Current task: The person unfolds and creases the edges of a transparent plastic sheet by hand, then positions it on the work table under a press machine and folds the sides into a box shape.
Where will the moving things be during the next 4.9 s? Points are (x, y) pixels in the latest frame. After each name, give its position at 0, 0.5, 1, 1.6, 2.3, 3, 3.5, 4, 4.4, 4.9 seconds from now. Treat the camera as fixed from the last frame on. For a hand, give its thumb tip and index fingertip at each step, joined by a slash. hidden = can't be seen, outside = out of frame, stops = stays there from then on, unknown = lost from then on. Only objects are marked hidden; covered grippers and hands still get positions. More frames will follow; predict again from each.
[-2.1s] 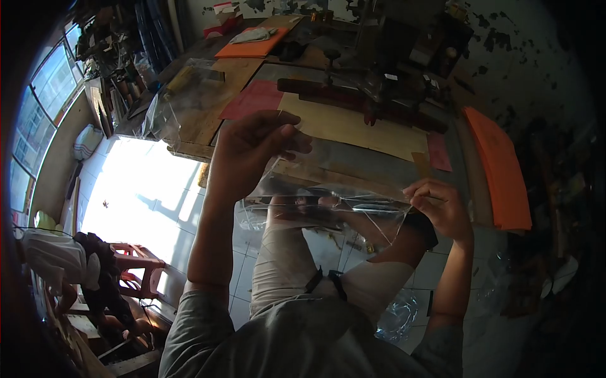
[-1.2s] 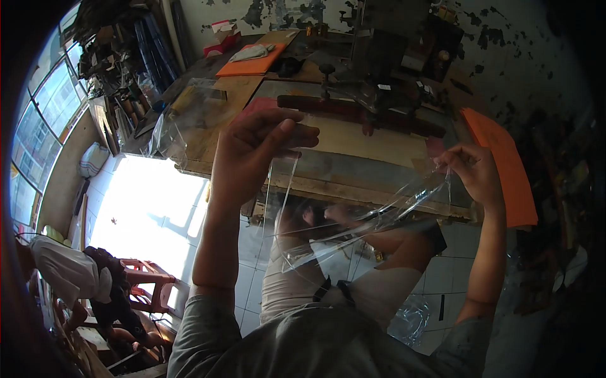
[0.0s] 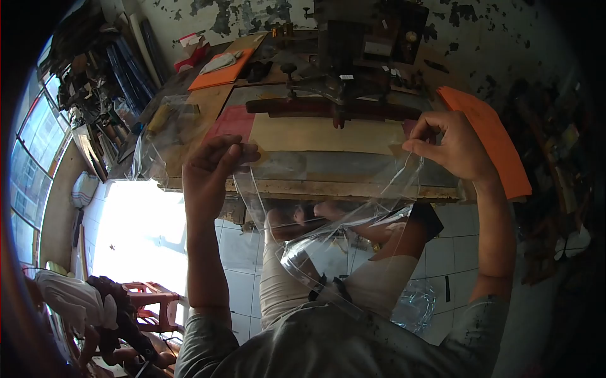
transparent plastic sheet: (329, 213) (325, 207) (325, 206) (329, 205) (330, 200) (343, 210) (340, 183) (340, 169) (341, 167) (343, 164)
left hand: (233, 146)/(239, 139) (237, 142)/(244, 134) (236, 140)/(243, 134) (234, 140)/(239, 136) (229, 142)/(233, 137) (287, 138)/(283, 135) (291, 126)/(290, 124) (291, 129)/(290, 128) (289, 131)/(292, 126) (292, 127)/(296, 122)
right hand: (408, 148)/(419, 146) (408, 142)/(416, 139) (408, 141)/(415, 137) (404, 134)/(411, 132) (406, 120)/(419, 111) (392, 135)/(396, 131) (381, 129)/(381, 127) (385, 136)/(380, 129) (385, 133)/(381, 127) (388, 131)/(383, 125)

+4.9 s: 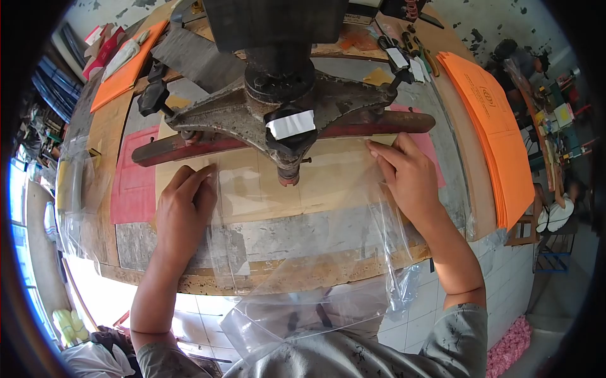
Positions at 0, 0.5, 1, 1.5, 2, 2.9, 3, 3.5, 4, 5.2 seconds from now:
left hand: (207, 185)/(212, 168) (206, 183)/(209, 167) (205, 184)/(209, 166) (204, 182)/(208, 166) (205, 181)/(205, 167) (206, 179)/(204, 170) (205, 180)/(199, 177) (202, 180)/(198, 179) (201, 183)/(198, 181) unknown
right hand: (379, 159)/(372, 146) (378, 156)/(372, 143) (379, 155)/(372, 142) (379, 152)/(373, 140) (376, 152)/(371, 140) (375, 152)/(371, 140) (375, 152)/(370, 140) (375, 154)/(370, 140) (376, 154)/(372, 141) (423, 263)/(434, 235)

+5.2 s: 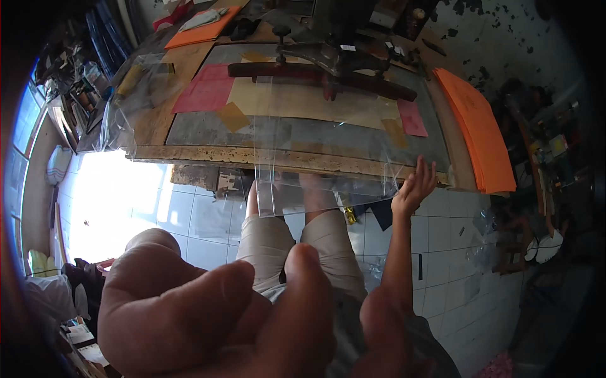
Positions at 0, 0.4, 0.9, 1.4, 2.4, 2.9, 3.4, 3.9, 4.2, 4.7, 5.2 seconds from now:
left hand: (355, 307)/(386, 322) (362, 305)/(389, 314) (253, 166)/(258, 151) (221, 166)/(199, 152) (224, 159)/(200, 151) stops
right hand: (413, 175)/(420, 157) (414, 176)/(421, 158) (413, 179)/(423, 159) (407, 184)/(421, 169) (404, 186)/(418, 173) stops

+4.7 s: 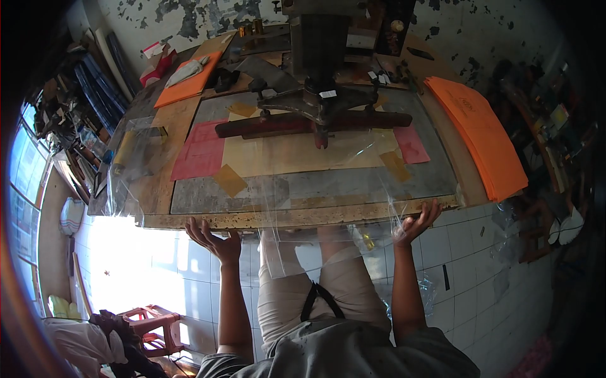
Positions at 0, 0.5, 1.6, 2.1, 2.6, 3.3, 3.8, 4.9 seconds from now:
left hand: (231, 221)/(204, 219) (229, 222)/(204, 219) (272, 161)/(277, 136) (301, 201)/(285, 200) (287, 187)/(282, 148) stops
right hand: (412, 219)/(425, 203) (411, 219)/(425, 203) (376, 153)/(369, 133) (367, 164)/(374, 154) (368, 161)/(374, 152) (366, 160)/(364, 142) stops

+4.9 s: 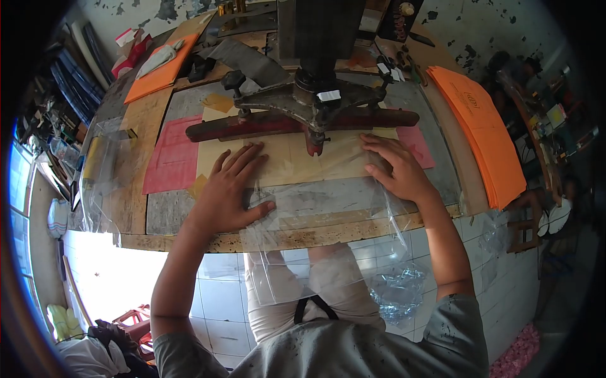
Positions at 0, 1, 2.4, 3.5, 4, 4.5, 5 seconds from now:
left hand: (271, 205)/(263, 154) (273, 204)/(263, 155) (277, 202)/(265, 154) (215, 250)/(200, 231) (221, 250)/(195, 240) (224, 242)/(194, 240) (223, 239)/(194, 240)
right hand: (369, 167)/(367, 148) (367, 167)/(366, 146) (370, 168)/(368, 145) (421, 214)/(426, 197) (408, 231)/(424, 215) (393, 214)/(425, 215) (388, 216)/(424, 215)

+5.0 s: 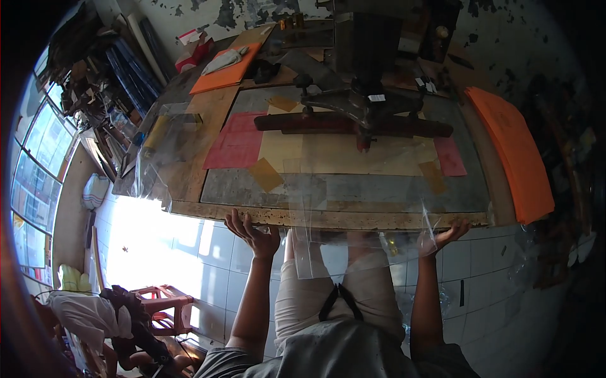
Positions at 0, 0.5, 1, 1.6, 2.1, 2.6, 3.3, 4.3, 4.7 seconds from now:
left hand: (271, 219)/(245, 213) (272, 219)/(245, 213) (273, 218)/(246, 214) (276, 216)/(245, 215) (276, 214)/(246, 214) (273, 216)/(245, 213) (273, 219)/(244, 213) (257, 228)/(243, 214) (292, 159)/(289, 137)
right hand: (422, 220)/(454, 221) (423, 220)/(454, 220) (427, 220)/(457, 220) (423, 224)/(458, 221) (425, 220)/(458, 220) (424, 220)/(455, 220) (423, 219)/(453, 220) (459, 231)/(462, 219) (428, 147)/(424, 139)

